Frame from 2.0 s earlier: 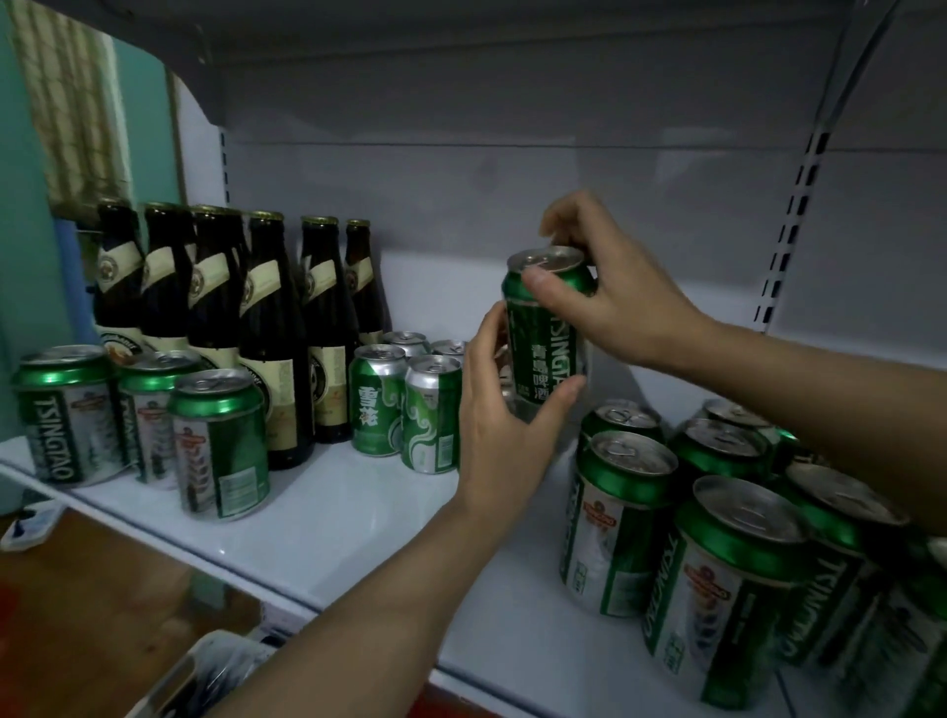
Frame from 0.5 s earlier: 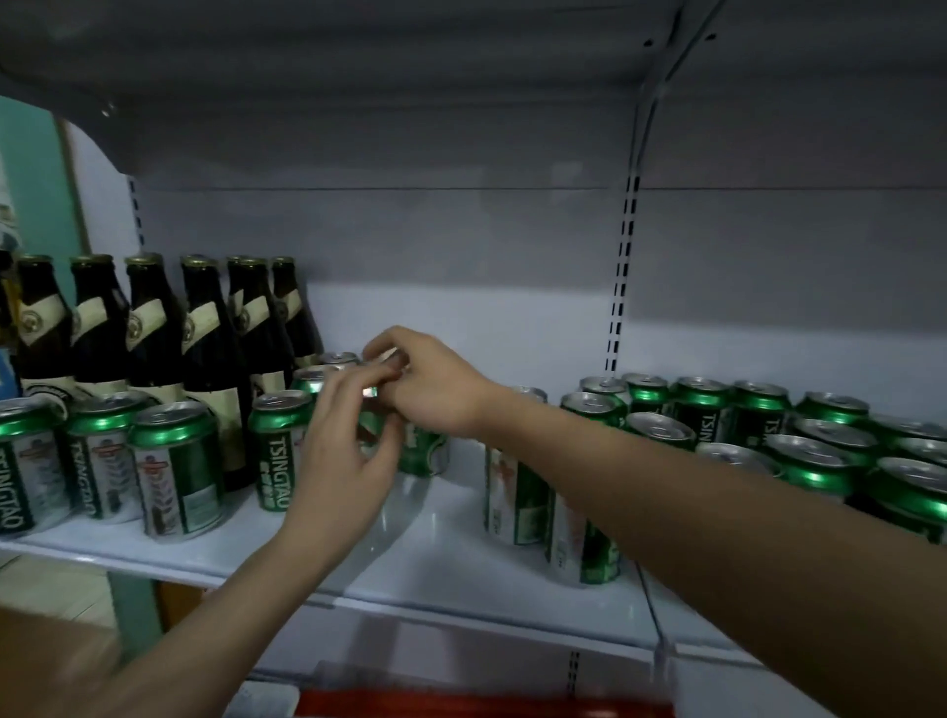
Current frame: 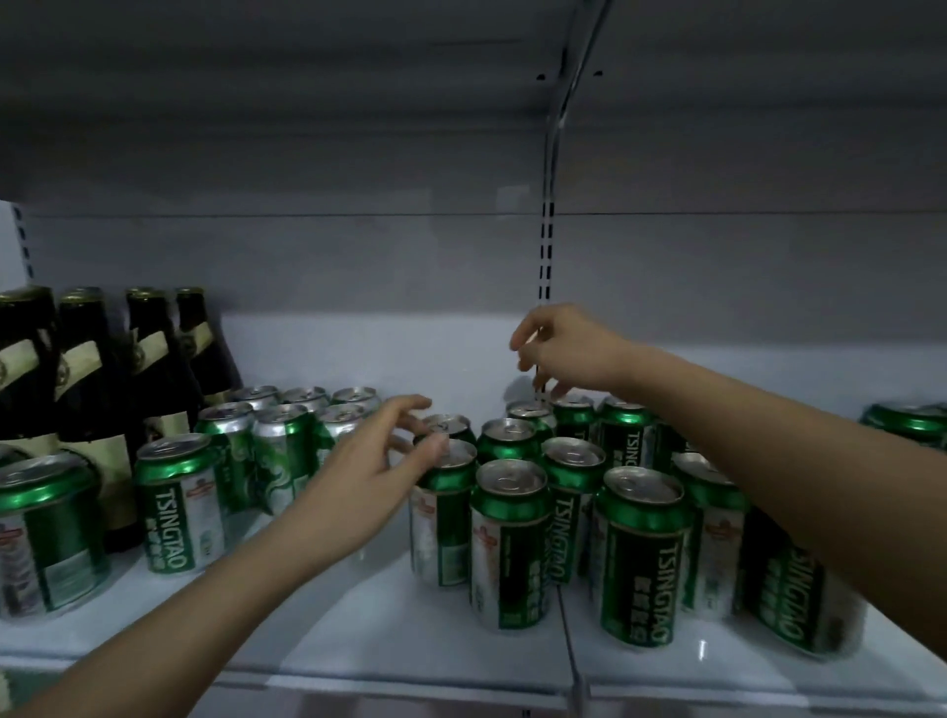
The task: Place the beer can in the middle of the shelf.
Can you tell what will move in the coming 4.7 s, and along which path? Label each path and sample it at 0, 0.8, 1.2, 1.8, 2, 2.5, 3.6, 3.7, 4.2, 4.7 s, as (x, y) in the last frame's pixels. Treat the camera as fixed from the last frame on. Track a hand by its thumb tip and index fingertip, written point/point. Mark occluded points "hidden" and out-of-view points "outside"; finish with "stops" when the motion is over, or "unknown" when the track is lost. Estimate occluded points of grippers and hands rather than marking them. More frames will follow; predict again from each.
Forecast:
green Snow beer can: (530, 416) (537, 417) (531, 379) (476, 301) (435, 320) (403, 388) (402, 445) stops
left hand: (446, 440)/(441, 395) (542, 411)/(525, 421) (532, 334)/(518, 339) (484, 303)/(460, 242) (442, 329)/(423, 264) (413, 389)/(395, 328) (477, 336)/(474, 323) (507, 330)/(505, 323) (709, 378)/(704, 377) (773, 509)/(735, 449)
right hand: (530, 351)/(513, 352) (543, 434)/(533, 385) (538, 373)/(534, 321) (479, 264)/(489, 231) (428, 281)/(445, 272) (384, 365)/(409, 351) (522, 290)/(522, 310) (553, 281)/(553, 304) (713, 333)/(706, 348) (839, 509)/(788, 462)

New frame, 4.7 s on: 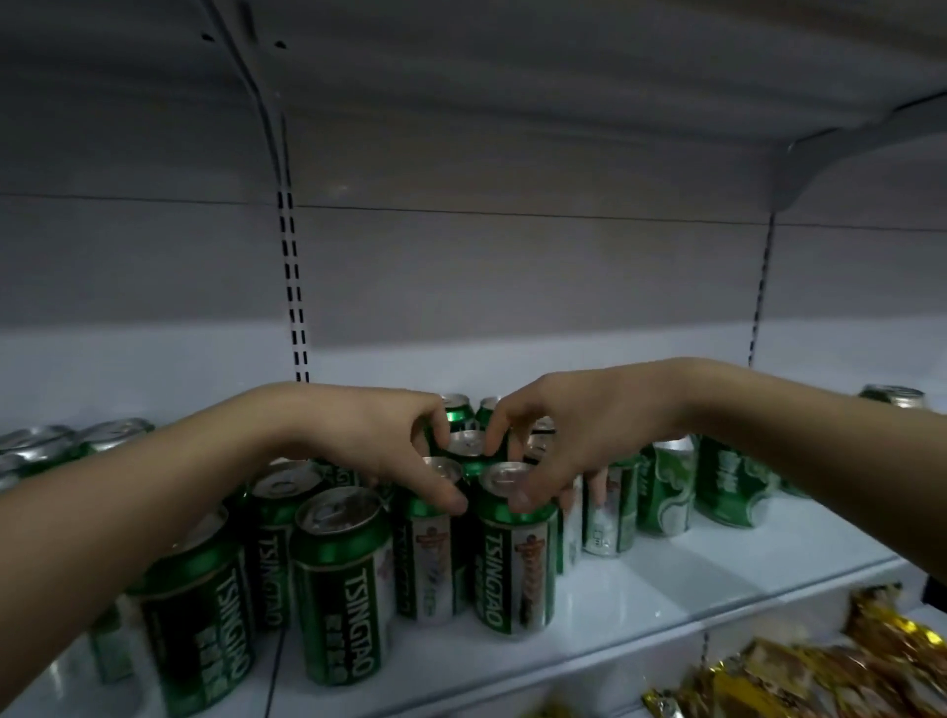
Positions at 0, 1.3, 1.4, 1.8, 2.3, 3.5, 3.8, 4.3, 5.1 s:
green Snow beer can: (669, 486) (674, 477) (674, 477) (677, 457) (665, 333) outside outside (37, 494) outside
left hand: (464, 513)/(453, 451) (691, 445)/(660, 427) (691, 453)/(667, 444) (702, 438)/(672, 414) (695, 272)/(621, 268) (77, 299)/(53, 291) (41, 358)/(12, 355) (92, 438)/(86, 425) (67, 384)/(88, 366)
right hand: (512, 504)/(491, 460) (668, 463)/(695, 452) (668, 475)/(695, 458) (672, 462)/(697, 443) (634, 333)/(682, 266) outside/(77, 288) outside/(36, 353) (40, 473)/(109, 442) (68, 391)/(91, 369)

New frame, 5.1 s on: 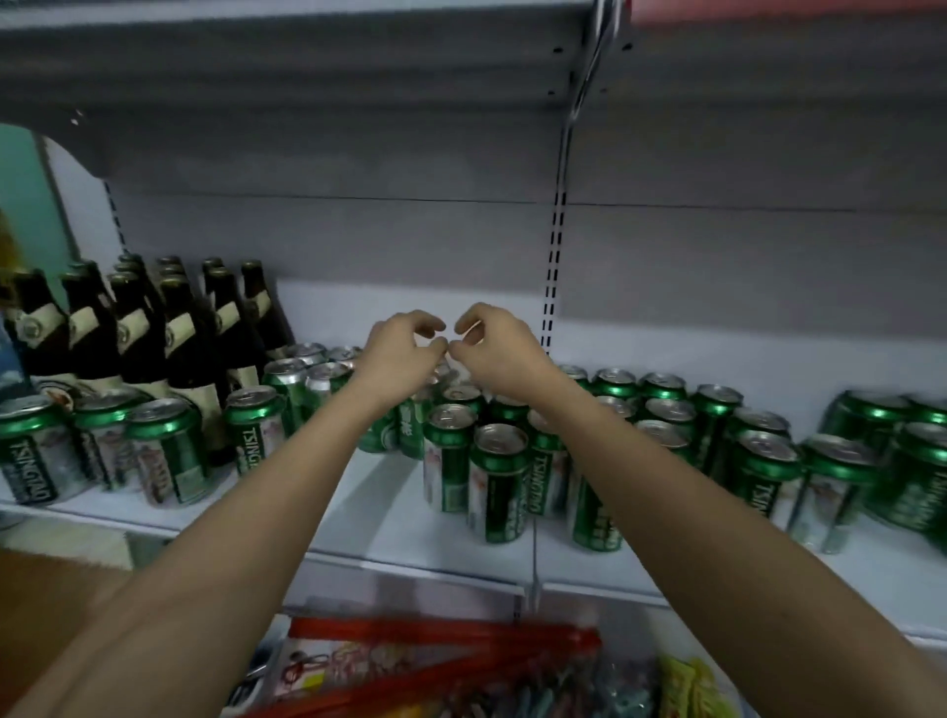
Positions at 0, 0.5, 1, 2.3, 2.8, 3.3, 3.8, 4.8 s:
green Snow beer can: outside outside outside outside (772, 351) (544, 308) (482, 347) (466, 372)
left hand: (442, 335)/(445, 323) (646, 359)/(658, 357) outside outside (808, 301)/(777, 282) (559, 277)/(546, 250) (485, 332)/(480, 315) (432, 378)/(440, 358)
right hand: (450, 342)/(455, 328) (701, 348)/(692, 376) outside outside (792, 369)/(795, 341) (554, 313)/(565, 291) (476, 356)/(494, 326) (470, 375)/(470, 368)

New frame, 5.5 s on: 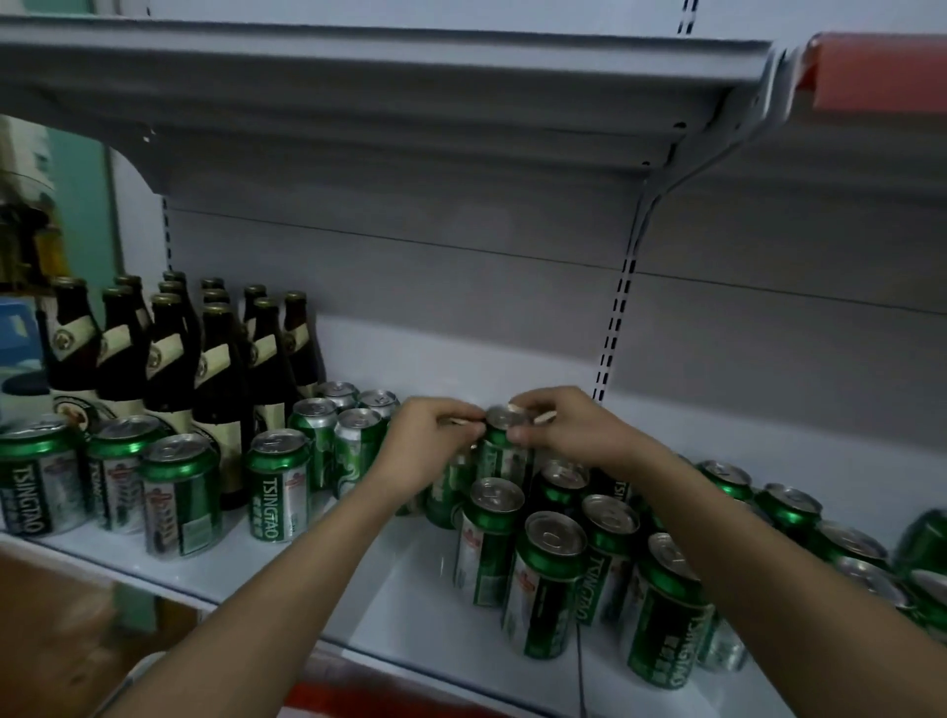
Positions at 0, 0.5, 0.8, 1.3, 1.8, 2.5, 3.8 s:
green Tsingtao beer can: (505, 444) (452, 409) (392, 461) (342, 511) stops
green Tsingtao beer can: (490, 540) (490, 540) (490, 540) (490, 540) (487, 541) (429, 522) (431, 535)
left hand: (480, 430)/(486, 411) (479, 395)/(448, 324) (419, 444)/(400, 390) (368, 502)/(349, 450) (505, 537)/(484, 459) (421, 511)/(430, 467) (609, 565)/(598, 483)
right hand: (505, 434)/(507, 412) (461, 357)/(465, 336) (410, 415)/(413, 388) (467, 468)/(463, 458) (491, 492)/(492, 475) (425, 510)/(429, 484) (593, 487)/(591, 463)

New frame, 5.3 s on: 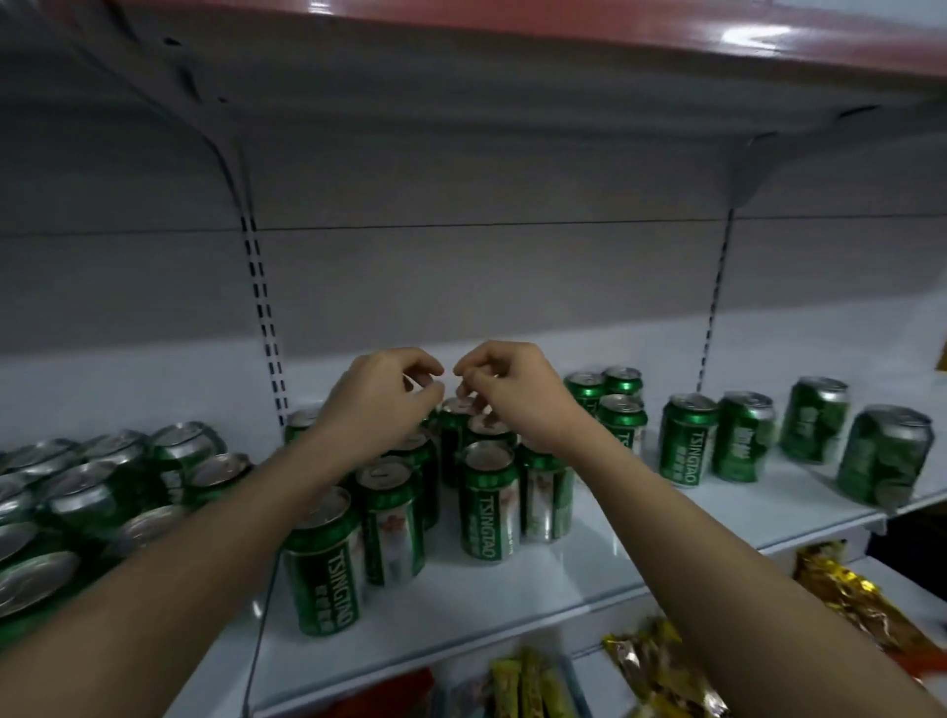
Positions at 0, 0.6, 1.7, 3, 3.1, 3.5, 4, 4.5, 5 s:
green Snow beer can: (743, 437) (743, 437) (738, 344) (226, 371) (207, 377) (153, 443) (165, 476) hidden hidden
left hand: (439, 381)/(445, 370) (712, 405)/(716, 390) (750, 321)/(732, 286) (241, 342)/(234, 313) (218, 349)/(213, 322) (157, 411)/(164, 389) (169, 496)/(169, 469) (325, 346)/(337, 338) (669, 359)/(685, 353)
right hand: (471, 372)/(456, 376) (736, 432)/(725, 433) (732, 350)/(761, 318) (208, 359)/(237, 320) (184, 365)/(216, 325) (125, 434)/(173, 396) (153, 502)/(139, 490) (350, 353)/(346, 366) (700, 356)/(691, 357)

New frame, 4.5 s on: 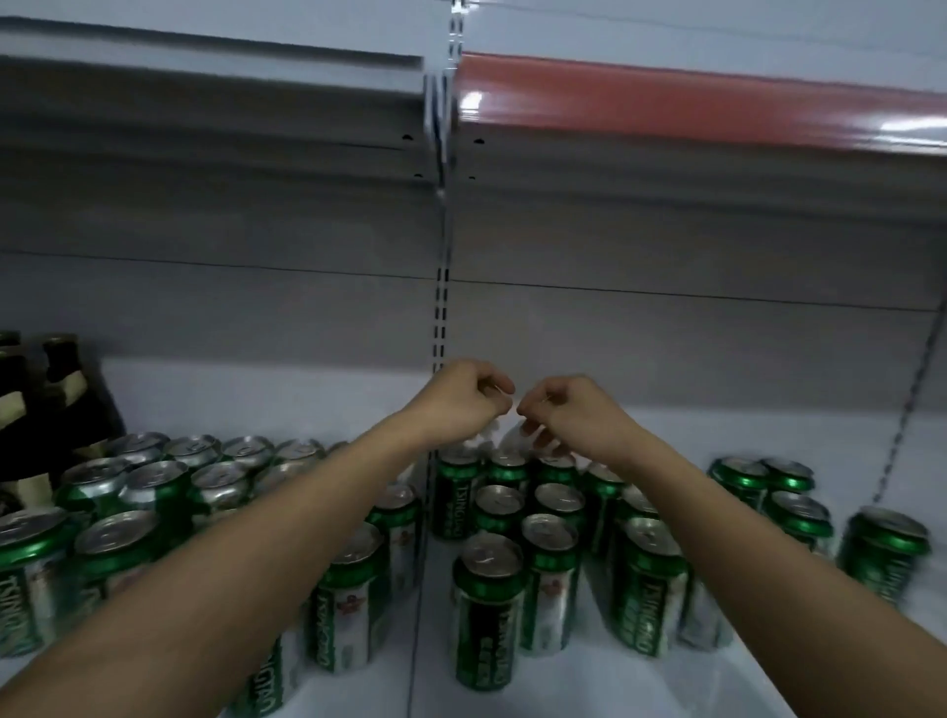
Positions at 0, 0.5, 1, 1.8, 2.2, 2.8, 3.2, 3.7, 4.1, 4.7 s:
green Tsingtao beer can: (395, 533) hidden hidden hidden hidden hidden hidden (408, 572) (402, 581) (405, 582)
green Snow beer can: outside outside outside outside (886, 516) (546, 446) (426, 405) (403, 426) (397, 453) (401, 468)
left hand: (507, 395)/(517, 389) (889, 470)/(913, 467) outside outside (884, 552)/(864, 456) (517, 476)/(516, 408) (435, 526)/(421, 471) (413, 536)/(425, 493) (432, 569)/(424, 510) (429, 569)/(429, 506)
right hand: (528, 405)/(520, 417) (932, 474)/(920, 473) outside outside (904, 465)/(869, 455) (549, 402)/(568, 389) (414, 371)/(449, 355) (380, 405)/(416, 383) (374, 456)/(408, 432) (398, 446)/(413, 423)

